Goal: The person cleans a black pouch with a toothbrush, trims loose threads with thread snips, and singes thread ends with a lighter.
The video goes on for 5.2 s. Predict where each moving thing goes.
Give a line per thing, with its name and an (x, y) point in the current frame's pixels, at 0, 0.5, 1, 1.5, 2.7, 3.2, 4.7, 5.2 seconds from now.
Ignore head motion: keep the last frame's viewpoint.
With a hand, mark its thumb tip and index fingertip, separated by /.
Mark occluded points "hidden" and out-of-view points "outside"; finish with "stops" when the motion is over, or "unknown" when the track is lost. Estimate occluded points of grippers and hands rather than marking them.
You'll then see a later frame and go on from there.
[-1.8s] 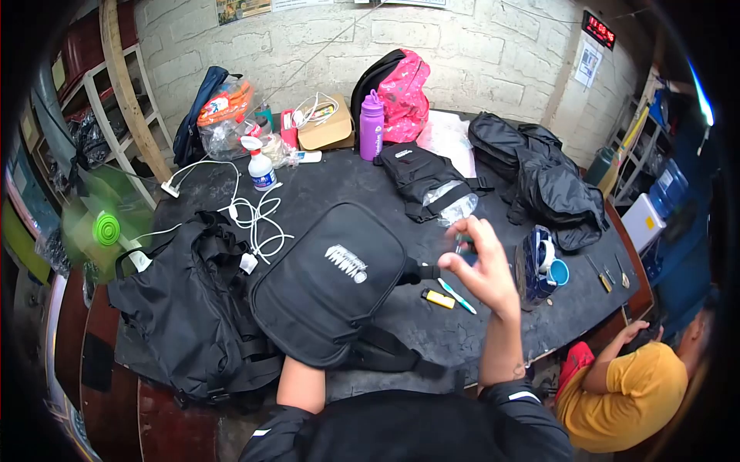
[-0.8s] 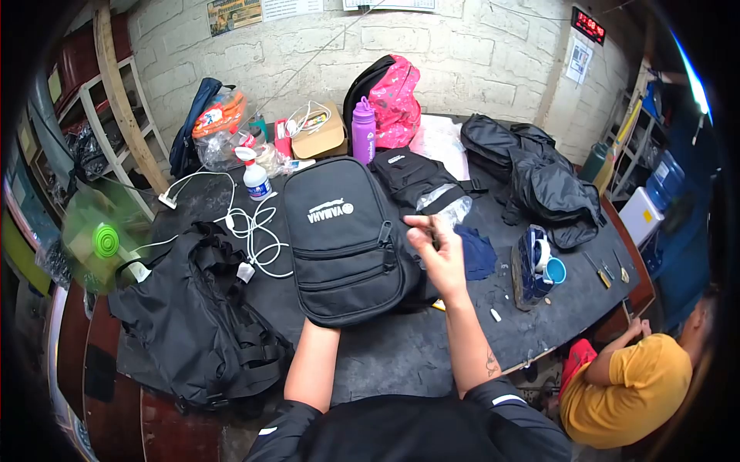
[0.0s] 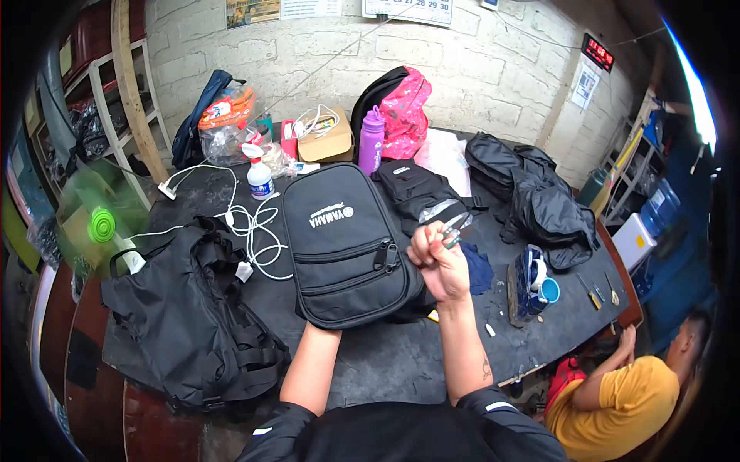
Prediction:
black Yamaha pouch: (346, 246) (343, 248) (359, 252) (341, 249) (333, 247) (374, 256) (352, 254) (353, 255)
thread snips: (452, 231) (429, 247) (455, 238) (420, 265) (447, 265) (437, 254) (427, 256) (412, 277)
left hand: (343, 264)/(355, 238) (333, 257)/(352, 239) (328, 268)/(349, 242) (356, 275)/(341, 243) (303, 262)/(323, 236) (390, 304)/(393, 276) (398, 287)/(390, 270) (375, 274)/(363, 248)
right hand: (434, 235)/(430, 240) (404, 252)/(405, 252) (433, 239)/(431, 249) (418, 275)/(412, 249) (436, 271)/(447, 246) (430, 243)/(422, 254) (412, 255)/(406, 268) (403, 283)/(404, 265)

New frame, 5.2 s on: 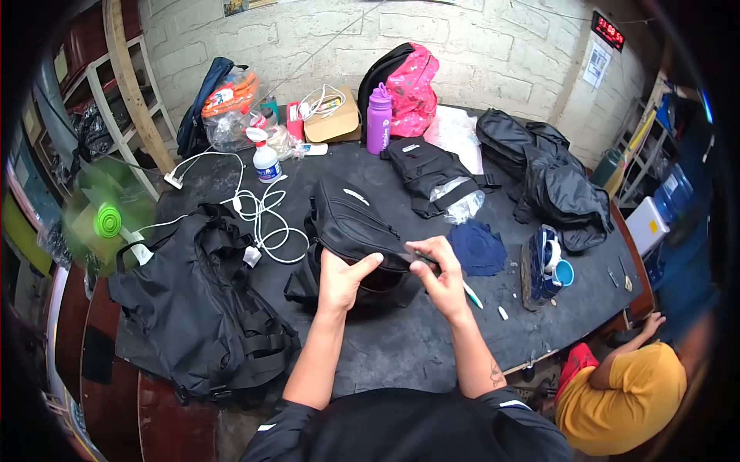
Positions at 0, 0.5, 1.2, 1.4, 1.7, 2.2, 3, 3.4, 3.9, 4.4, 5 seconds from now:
thread snips: (421, 259) (400, 256) (406, 256) (413, 253) (415, 248) (406, 253) (407, 254) (415, 252) (424, 257) (417, 261) hidden
left hand: (381, 256)/(368, 229) (381, 263)/(376, 229) (380, 263)/(372, 226) (379, 263)/(370, 226) (383, 263)/(373, 228) (379, 264)/(372, 230) (380, 266)/(373, 228) (380, 267)/(373, 231) (387, 265)/(374, 233) (390, 267)/(377, 236) (394, 274)/(385, 241)
right hand: (411, 265)/(412, 246) (401, 264)/(401, 239) (407, 262)/(409, 240) (411, 255)/(416, 241) (411, 251)/(420, 238) (407, 254)/(415, 245) (412, 255)/(419, 248) (398, 260)/(418, 248) (402, 258)/(417, 257) (401, 262)/(424, 260) (417, 257)/(421, 267)

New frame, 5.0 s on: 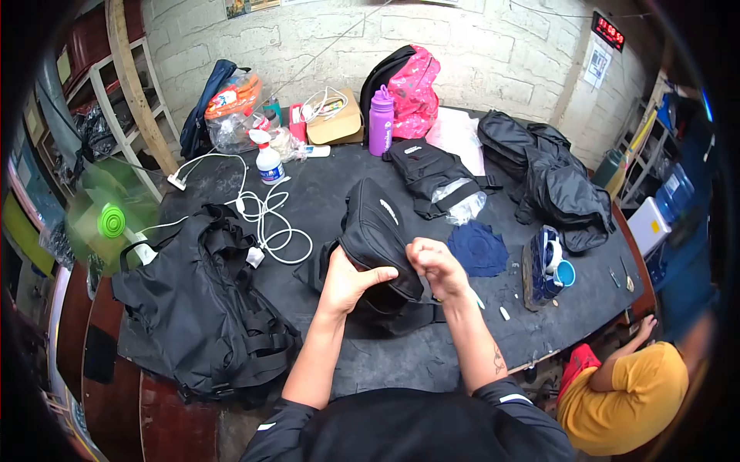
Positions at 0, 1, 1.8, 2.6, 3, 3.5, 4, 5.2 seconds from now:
black Yamaha pouch: (373, 241) (352, 240) (365, 259) (360, 260) (350, 253) (356, 253) (365, 250) (379, 264)
thread snips: hidden (430, 251) (442, 267) (418, 258) (459, 238) (420, 250) (419, 239) (461, 223)
left hand: (395, 273)/(387, 241) (384, 251)/(379, 247) (404, 272)/(403, 268) (393, 265)/(399, 260) (391, 260)/(395, 259) (394, 257)/(400, 252) (400, 265)/(400, 253) (364, 268)/(368, 268)
right hand: (418, 257)/(422, 266) (409, 252)/(418, 245) (424, 266)/(426, 265) (400, 259)/(405, 258) (447, 243)/(446, 243) (415, 246)/(416, 245) (402, 241)/(402, 238) (436, 225)/(431, 216)

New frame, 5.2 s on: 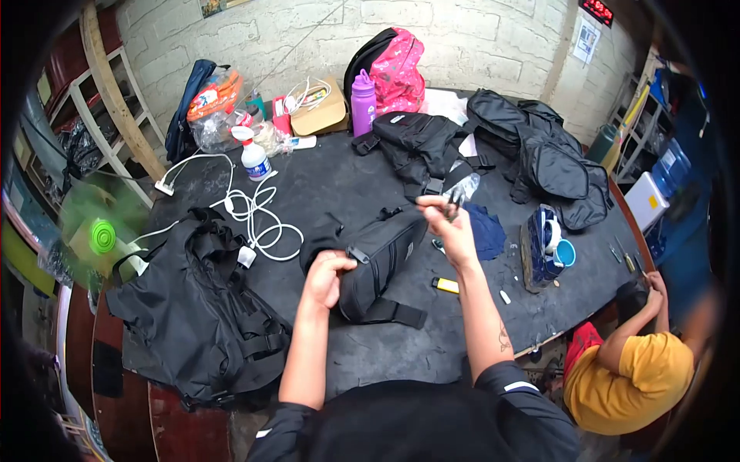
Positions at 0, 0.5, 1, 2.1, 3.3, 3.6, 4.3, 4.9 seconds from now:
thread snips: (453, 208) (414, 229) (404, 257) (392, 262) (391, 266) (392, 267) (397, 277) (405, 276)
left hand: (355, 261)/(359, 262) (387, 244)/(384, 239) (376, 241)/(375, 242) (370, 240)/(371, 244) (365, 256)/(363, 255) (366, 258)/(364, 257) (365, 270)/(365, 268) (370, 272)/(367, 272)
right hand: (427, 211)/(421, 203) (399, 234)/(401, 216) (401, 263)/(409, 252) (387, 264)/(394, 259) (393, 272)/(400, 262) (398, 271)/(404, 263) (400, 285)/(406, 272) (405, 283)/(411, 271)

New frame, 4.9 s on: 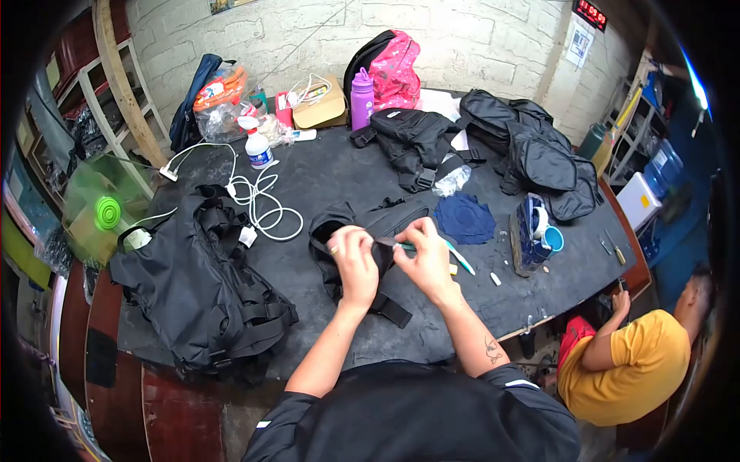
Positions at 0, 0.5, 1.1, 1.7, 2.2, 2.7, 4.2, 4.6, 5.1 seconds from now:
black Yamaha pouch: (368, 237) (379, 252) (377, 257) (372, 263) (399, 261) (390, 244) (327, 232) (330, 235) (337, 236)
thread snips: (399, 244) (443, 236) (436, 240) (439, 255) (442, 271) (409, 276) (434, 264) (428, 263) (422, 265)
left hand: (366, 239)/(364, 238) (422, 283)/(410, 257) (420, 291)/(404, 261) (414, 299)/(397, 268) (402, 304)/(391, 265) (385, 298)/(377, 260) unknown
right hand: (398, 250)/(404, 240) (440, 250)/(450, 249) (432, 247)/(441, 244) (425, 256)/(433, 252) (442, 274)/(451, 268) (412, 280)/(421, 268) (414, 258)/(422, 277) (415, 255)/(415, 274) (414, 263)/(414, 271)

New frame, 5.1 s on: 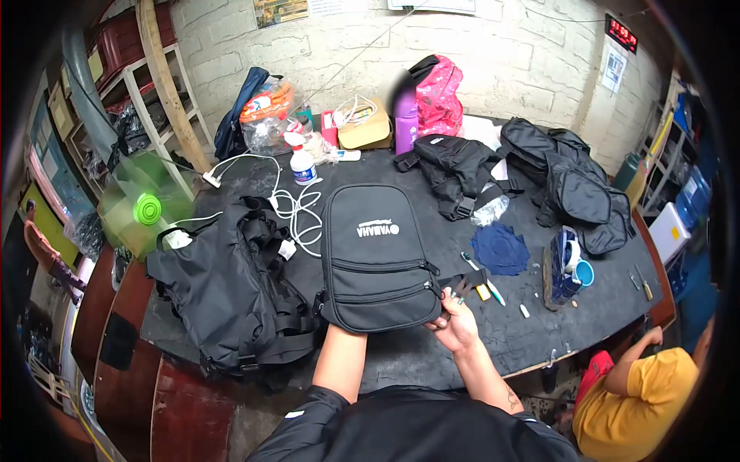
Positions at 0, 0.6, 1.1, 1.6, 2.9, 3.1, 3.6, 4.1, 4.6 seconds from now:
black Yamaha pouch: (377, 259) (368, 253) (374, 271) (380, 289) (405, 264) (375, 255) (401, 229) (410, 244) (378, 253)
thread snips: (456, 293) (454, 277) (515, 239) (469, 221) (485, 217) (456, 277) hidden hidden hidden
right hand: (448, 291)/(447, 299) (440, 274)/(438, 287) (471, 245)/(459, 250) (450, 221)/(444, 239) (478, 214)/(468, 226) (448, 272)/(464, 264) (449, 205)/(415, 206) (478, 190)/(435, 187) (441, 248)/(437, 249)

